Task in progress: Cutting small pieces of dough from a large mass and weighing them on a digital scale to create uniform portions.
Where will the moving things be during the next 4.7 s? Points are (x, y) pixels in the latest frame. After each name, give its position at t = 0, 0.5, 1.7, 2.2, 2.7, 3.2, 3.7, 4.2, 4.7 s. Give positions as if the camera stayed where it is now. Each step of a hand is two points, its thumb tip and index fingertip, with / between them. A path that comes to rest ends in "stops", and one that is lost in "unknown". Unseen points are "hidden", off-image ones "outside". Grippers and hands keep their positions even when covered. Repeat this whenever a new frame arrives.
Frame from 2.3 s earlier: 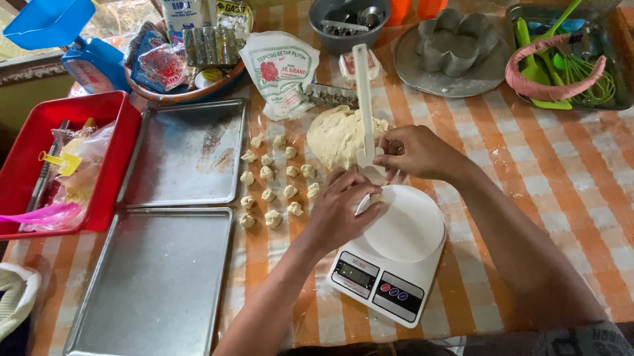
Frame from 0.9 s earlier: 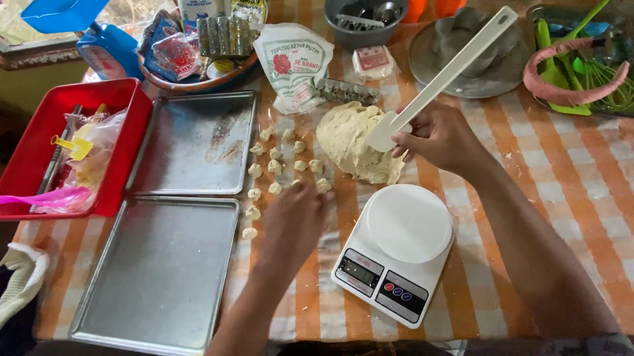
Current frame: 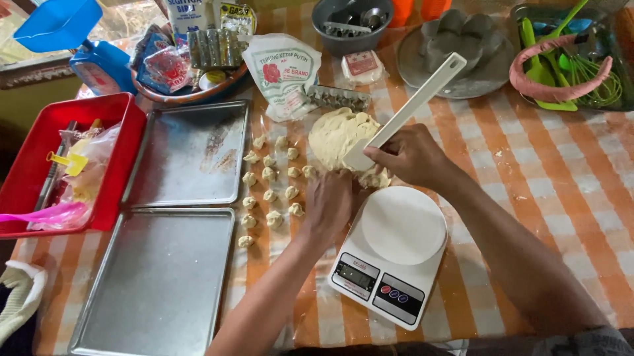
white plastic spatula: (404, 112) (397, 124) (376, 134) (375, 132) (371, 135) (376, 136) (367, 143) (373, 127) (381, 88)
left hand: (350, 185)/(351, 194) (339, 199)/(344, 190) (339, 201)/(347, 200) (338, 205)/(334, 202) (346, 201)/(344, 196) (342, 203)/(343, 201) (328, 212)/(337, 204) (344, 195)/(341, 189) (344, 176)/(342, 169)
right hand: (367, 150)/(377, 167) (368, 163)/(380, 179) (351, 168)/(371, 180) (355, 166)/(376, 179) (350, 172)/(372, 183) (351, 174)/(377, 189) (345, 177)/(375, 186) (354, 172)/(379, 179) (380, 142)/(388, 148)

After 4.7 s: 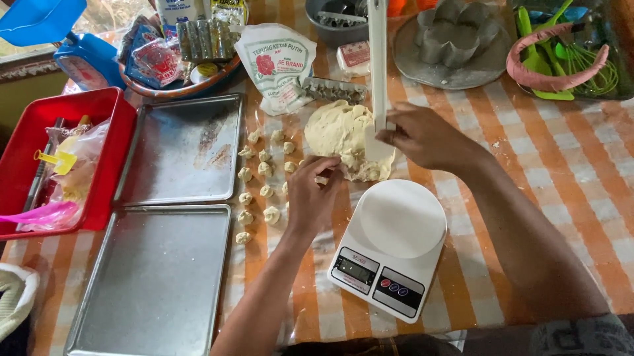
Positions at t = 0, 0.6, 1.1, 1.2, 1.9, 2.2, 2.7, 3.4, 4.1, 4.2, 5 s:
white plastic spatula: (378, 77) (359, 140) (356, 138) (356, 138) (356, 138) (358, 142) (360, 143) (368, 126) (396, 88) (396, 91) (393, 96)
small dough piece: hidden hidden (374, 170) (380, 179) (390, 207) stops
left hand: (342, 168)/(340, 161) (346, 165)/(340, 164) (345, 164)/(348, 168) (349, 169)/(350, 172) (348, 178)/(346, 177) (351, 181)/(343, 178) (364, 181)/(337, 179) (359, 173)/(346, 172) (353, 181)/(344, 177) (359, 178)/(345, 180) (353, 176)/(343, 177)
right hand: (378, 133)/(386, 139) (388, 156)/(386, 132) (372, 178)/(375, 173) (378, 186)/(381, 182) (386, 164)/(386, 164) (376, 155)/(383, 146) (380, 157)/(389, 152) (382, 145)/(394, 146) (383, 130)/(385, 115) (383, 131)/(384, 116) (380, 136)/(382, 124)

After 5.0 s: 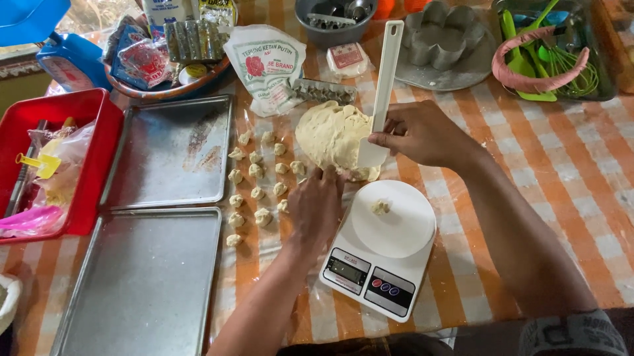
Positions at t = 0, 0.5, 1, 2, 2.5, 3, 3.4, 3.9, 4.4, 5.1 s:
white plastic spatula: (381, 97) (385, 91) (388, 97) (375, 115) (364, 125) (364, 132) stops
left hand: (344, 176)/(334, 178) (354, 170)/(330, 172) (349, 169)/(337, 176) (340, 182)/(334, 191) (340, 187)/(332, 199) (333, 187)/(332, 195) (334, 198)/(330, 198) (330, 195)/(333, 184) (351, 185)/(329, 177) (342, 188)/(336, 191)
right hand: (370, 137)/(372, 125) (368, 133)/(370, 120) (364, 135)/(368, 133) (349, 147)/(359, 159) (343, 157)/(351, 163) (344, 157)/(351, 168) (341, 160)/(347, 164) (352, 156)/(362, 168) (353, 159)/(356, 165) (347, 159)/(357, 168)

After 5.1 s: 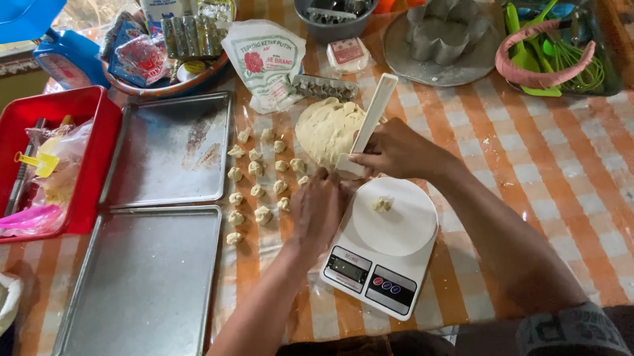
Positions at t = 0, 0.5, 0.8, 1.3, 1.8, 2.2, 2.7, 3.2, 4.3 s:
white plastic spatula: (369, 126) (365, 111) (365, 110) (376, 112) (364, 117) (364, 121) (355, 119) (363, 84) (390, 82)
small dough piece: (381, 205) (381, 205) (381, 205) (381, 205) (323, 214) (276, 221) (254, 249) stops
left hand: (344, 185)/(338, 188) (327, 184)/(330, 181) (335, 185)/(331, 178) (347, 181)/(341, 172) (391, 205)/(388, 199) (279, 228)/(278, 219) (254, 256)/(251, 248) (329, 217)/(336, 207) (338, 168)/(334, 161)
right hand: (349, 156)/(359, 165) (345, 152)/(374, 160) (355, 153)/(377, 153) (358, 143)/(379, 151) (357, 144)/(372, 150) (358, 143)/(372, 151) (344, 149)/(359, 152) (359, 121)/(368, 116) (364, 121)/(371, 102)

